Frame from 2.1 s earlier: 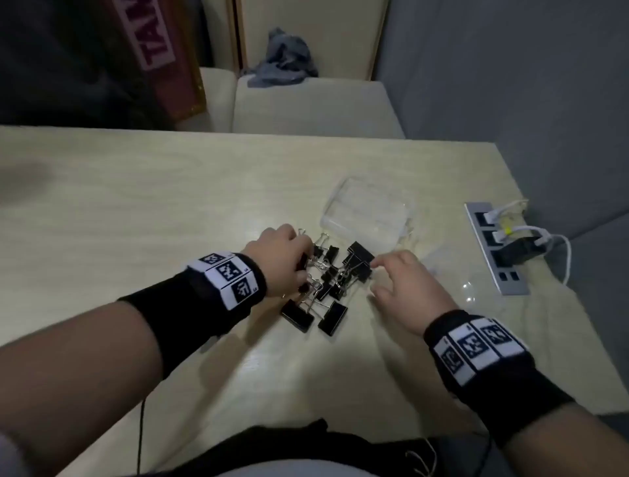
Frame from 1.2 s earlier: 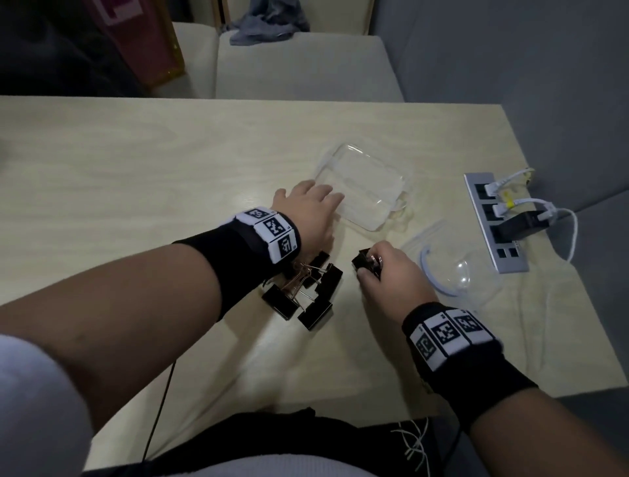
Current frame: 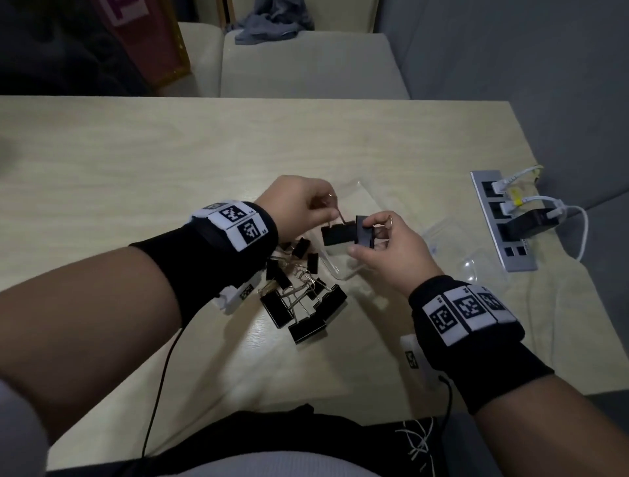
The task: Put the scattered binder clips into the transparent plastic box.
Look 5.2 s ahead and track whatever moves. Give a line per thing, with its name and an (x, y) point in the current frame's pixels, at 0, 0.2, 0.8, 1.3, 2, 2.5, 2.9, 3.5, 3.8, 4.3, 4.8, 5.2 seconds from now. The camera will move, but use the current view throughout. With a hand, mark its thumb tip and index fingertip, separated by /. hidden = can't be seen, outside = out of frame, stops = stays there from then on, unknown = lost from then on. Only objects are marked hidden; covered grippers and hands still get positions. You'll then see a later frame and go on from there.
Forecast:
large black binder clip: (338, 233) (322, 224) (326, 226) (318, 227) (317, 242) stops
large black binder clip: (364, 232) (359, 237) (341, 252) (332, 240) (333, 255) (340, 269) stops
large black binder clip: (276, 309) (276, 309) (276, 309) (276, 309) (276, 309) (276, 309) (274, 314) (317, 215) (326, 220) (324, 228) (326, 224) (321, 231)
large black binder clip: (330, 302) (330, 302) (330, 302) (330, 302) (330, 302) (324, 307) (326, 304) (347, 256) stops
left hand: (335, 212)/(335, 210) (322, 203)/(321, 193) (310, 208)/(312, 207) (309, 208)/(312, 207) (311, 208)/(308, 203) (291, 237)/(295, 227) (273, 315)/(292, 298) (317, 223)/(318, 204) (322, 221)/(324, 206) (330, 214)/(330, 209) (327, 213)/(335, 207) (319, 204)/(321, 201)
right hand: (351, 244)/(364, 224) (369, 232)/(362, 228) (349, 241)/(343, 235) (366, 253)/(346, 247) (353, 232)/(339, 213) (328, 290)/(323, 284) (332, 308)/(323, 291) (362, 248)/(346, 235) (357, 248)/(351, 240) (360, 240)/(356, 232) (348, 253)/(355, 242) (348, 251)/(356, 244)

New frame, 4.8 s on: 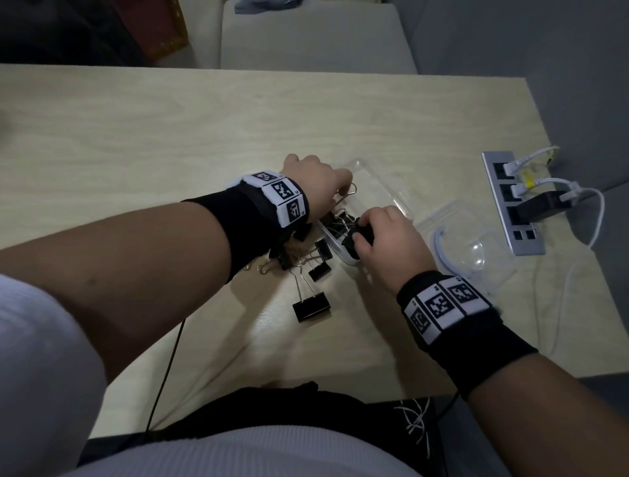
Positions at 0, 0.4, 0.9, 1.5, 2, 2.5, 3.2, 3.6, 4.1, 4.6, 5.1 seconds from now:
large black binder clip: (334, 204) (329, 210) (341, 216) (335, 207) (322, 212) (328, 202) (325, 196) (320, 193) stops
large black binder clip: (311, 307) (311, 307) (311, 307) (311, 307) (311, 307) (311, 307) (308, 310) (327, 251) (347, 201) (341, 225) (331, 204)
left hand: (334, 193)/(342, 187) (327, 183)/(328, 180) (339, 217)/(335, 207) (333, 212)/(336, 195) (329, 199)/(336, 194) (323, 191)/(345, 191) (318, 185)/(317, 186) (307, 158)/(305, 159) (335, 165)/(339, 155) (355, 212)/(363, 201) (331, 200)/(334, 196)
right hand: (356, 234)/(362, 223) (355, 232)/(363, 225) (350, 242)/(357, 224) (349, 242)/(358, 223) (356, 243)/(362, 220) (362, 243)/(365, 224) (310, 328)/(306, 299) (328, 262)/(323, 244) (346, 208)/(339, 187) (379, 210)/(378, 195) (360, 237)/(362, 217)

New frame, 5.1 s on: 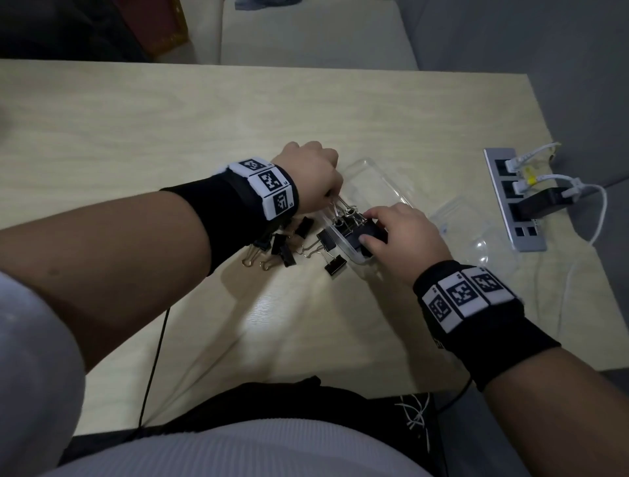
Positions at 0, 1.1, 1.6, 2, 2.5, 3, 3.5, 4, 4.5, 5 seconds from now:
transparent plastic box: (367, 205) (367, 205) (367, 205) (367, 205) (352, 214) (343, 237) (348, 227) stops
large black binder clip: (334, 200) (319, 187) stops
small black binder clip: (335, 266) hidden (317, 270) (352, 238) (378, 242) (394, 229) (379, 231) (361, 233) stops
small black binder clip: hidden hidden hidden (270, 223) (287, 180) (350, 212) (358, 210) stops
small black binder clip: (287, 256) (287, 256) (287, 256) (287, 256) (287, 256) (287, 256) (287, 256) (279, 273) (291, 278) (301, 282)
left hand: (333, 196)/(336, 192) (267, 279)/(291, 207) (264, 248)/(282, 219) (268, 234)/(270, 216) (291, 184)/(289, 176) (351, 170)/(355, 163) (270, 201)/(279, 177) (266, 231)/(280, 203) (266, 236)/(268, 209) (265, 250)/(268, 216)
right hand: (362, 233)/(364, 214) (334, 265)/(315, 227) (332, 270)/(324, 257) (345, 239)/(344, 217) (366, 239)/(370, 227) (377, 222)/(388, 211) (348, 243)/(345, 240) (287, 292)/(267, 265) (313, 299)/(290, 285) (319, 313)/(298, 289)

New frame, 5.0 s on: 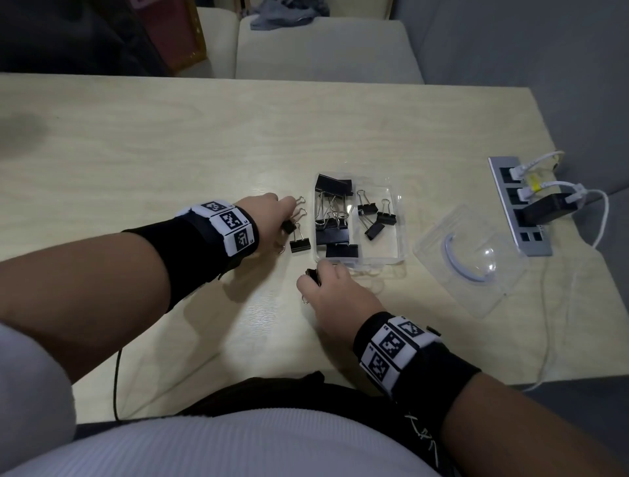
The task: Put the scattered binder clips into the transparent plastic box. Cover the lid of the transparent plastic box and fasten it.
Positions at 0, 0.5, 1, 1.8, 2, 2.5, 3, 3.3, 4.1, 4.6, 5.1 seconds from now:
small black binder clip: hidden (289, 201) (374, 228) hidden hidden hidden hidden hidden hidden hidden hidden
small black binder clip: (313, 276) (329, 286) (357, 289) (375, 238) (377, 247) (387, 238) stops
small black binder clip: (300, 245) (300, 245) (300, 245) (300, 245) (300, 245) (300, 245) (289, 269) (284, 282) (353, 258) (374, 220) (374, 220)
small black binder clip: (288, 226) (288, 226) (288, 226) (288, 226) (283, 226) (276, 227) (273, 232) (275, 231) (378, 171) (385, 189) (385, 189)
left hand: (277, 250)/(280, 218) (284, 210)/(284, 204) (374, 236)/(384, 193) (345, 253)/(353, 202) (306, 192)/(310, 158) (274, 216)/(279, 208) (271, 252)/(283, 224) (272, 246)/(281, 225) (380, 180)/(391, 159) (344, 227)/(348, 172) (325, 247)/(338, 176)
right hand: (329, 311)/(309, 287) (341, 304)/(320, 290) (358, 306)/(345, 295) (380, 248)/(373, 222) (374, 256)/(372, 236) (299, 294)/(282, 261) (299, 259)/(289, 230) (305, 271)/(285, 260) (348, 265)/(347, 248) (427, 234)/(444, 217) (421, 271)/(446, 258)

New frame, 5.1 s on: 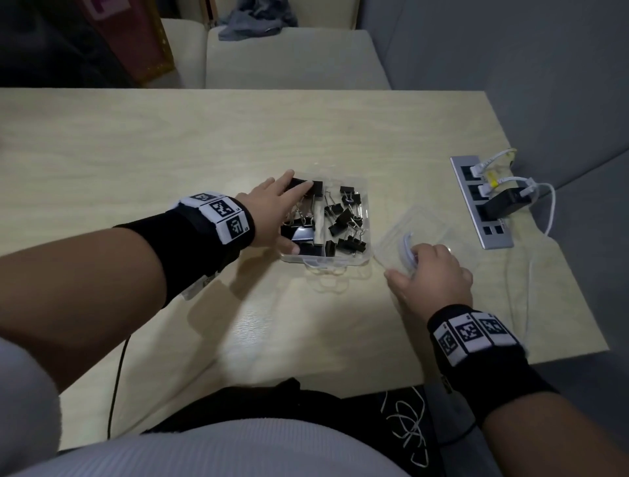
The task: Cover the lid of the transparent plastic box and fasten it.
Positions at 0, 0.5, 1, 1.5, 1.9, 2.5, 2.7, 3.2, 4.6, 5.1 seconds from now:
transparent lid with handle: (423, 244) (350, 219) (311, 199) (321, 189) (315, 199) (311, 205) (314, 207) (318, 210) (313, 179) (310, 206)
left hand: (297, 251)/(306, 180) (304, 162)/(310, 148) (274, 182)/(275, 171) (272, 192)/(272, 183) (290, 228)/(278, 232) (290, 222)/(279, 198) (290, 229)/(285, 188) (307, 193)/(304, 166) (284, 192)/(271, 161) (279, 197)/(275, 177)
right hand: (391, 269)/(414, 255) (334, 264)/(343, 226) (348, 229)/(367, 199) (355, 218)/(371, 223) (368, 211)/(379, 198) (374, 233)/(373, 215) (366, 235)/(376, 220) (337, 254)/(342, 282) (356, 211)/(355, 215) (353, 230)/(355, 234)

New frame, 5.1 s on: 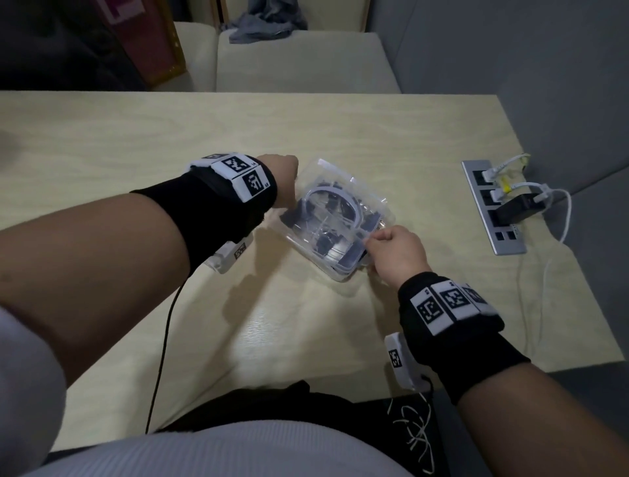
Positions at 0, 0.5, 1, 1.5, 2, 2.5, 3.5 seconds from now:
transparent lid with handle: (331, 213) (345, 219) (347, 221) (346, 221) (340, 221) stops
left hand: (292, 201)/(287, 180) (305, 220)/(297, 186) (303, 199)/(293, 207) (317, 207)/(295, 213) (306, 208)/(292, 216) (312, 215)/(323, 172) (303, 204)/(310, 189)
right hand: (365, 234)/(367, 239) (400, 224)/(392, 229) (390, 233)/(401, 224) (385, 231)/(396, 228) (383, 228)/(393, 220) (382, 235)/(365, 190) (386, 234)/(392, 242)

